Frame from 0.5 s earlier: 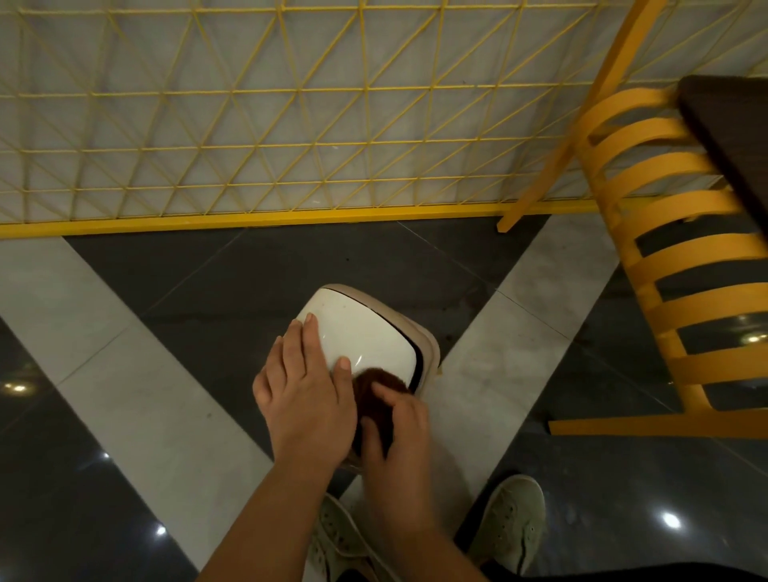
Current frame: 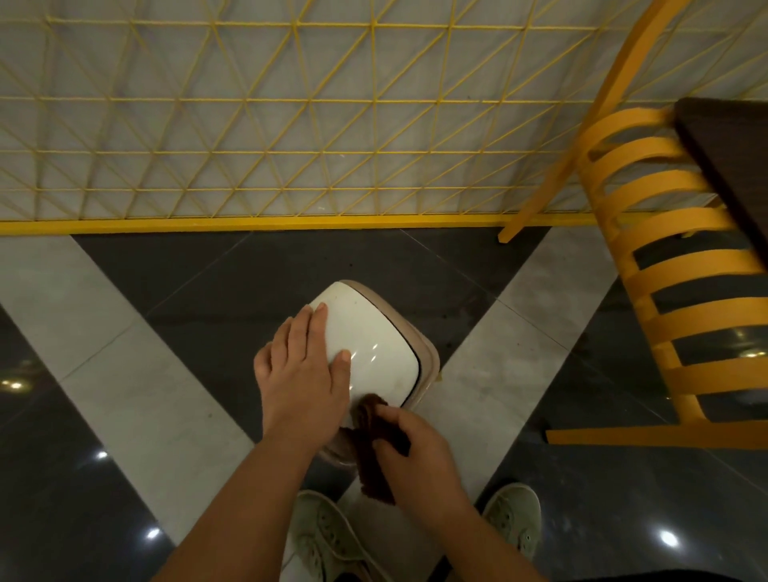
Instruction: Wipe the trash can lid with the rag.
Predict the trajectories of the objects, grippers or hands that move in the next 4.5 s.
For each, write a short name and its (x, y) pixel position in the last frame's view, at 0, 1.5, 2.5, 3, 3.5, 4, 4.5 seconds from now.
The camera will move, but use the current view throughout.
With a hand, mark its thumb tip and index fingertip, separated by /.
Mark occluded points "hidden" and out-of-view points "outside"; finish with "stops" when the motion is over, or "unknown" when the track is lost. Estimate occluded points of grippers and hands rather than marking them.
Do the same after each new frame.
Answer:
dark brown rag: (373, 442) (416, 289) (475, 327) (479, 414) (468, 393) (469, 416) (473, 426)
trash can with white swing lid: (364, 358) (394, 367) (412, 368) (416, 376) (401, 377) stops
left hand: (344, 349)/(319, 306) (360, 366)/(326, 303) (372, 367)/(352, 297) (379, 353)/(358, 299) (355, 374)/(338, 306) stops
right hand: (374, 438)/(362, 402) (412, 301)/(412, 272) (485, 309)/(476, 306) (482, 405)/(497, 378) (476, 383)/(483, 356) (473, 407)/(483, 375) (467, 426)/(486, 390)

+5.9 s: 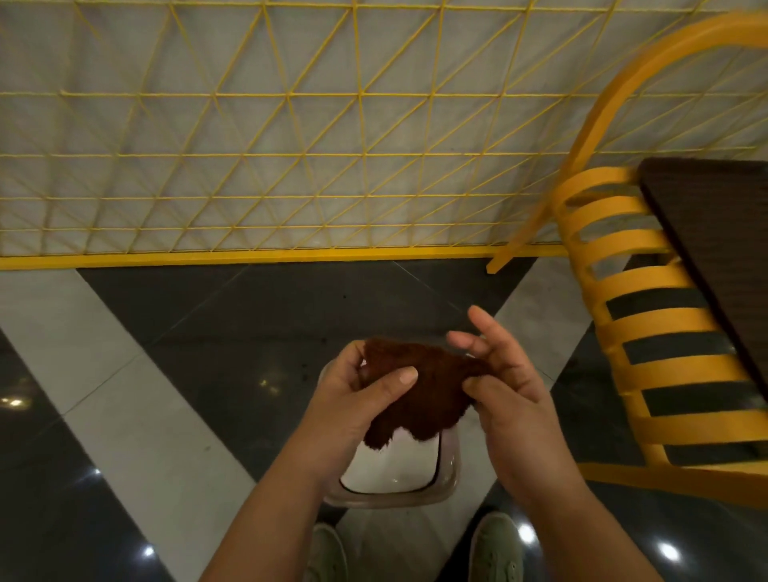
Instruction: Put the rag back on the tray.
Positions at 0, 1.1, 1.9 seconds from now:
dark brown rag: (416, 388) outside outside
left hand: (421, 375)/(403, 354) outside/(761, 235) outside/(754, 293)
right hand: (461, 378)/(466, 314) outside outside/(759, 296)

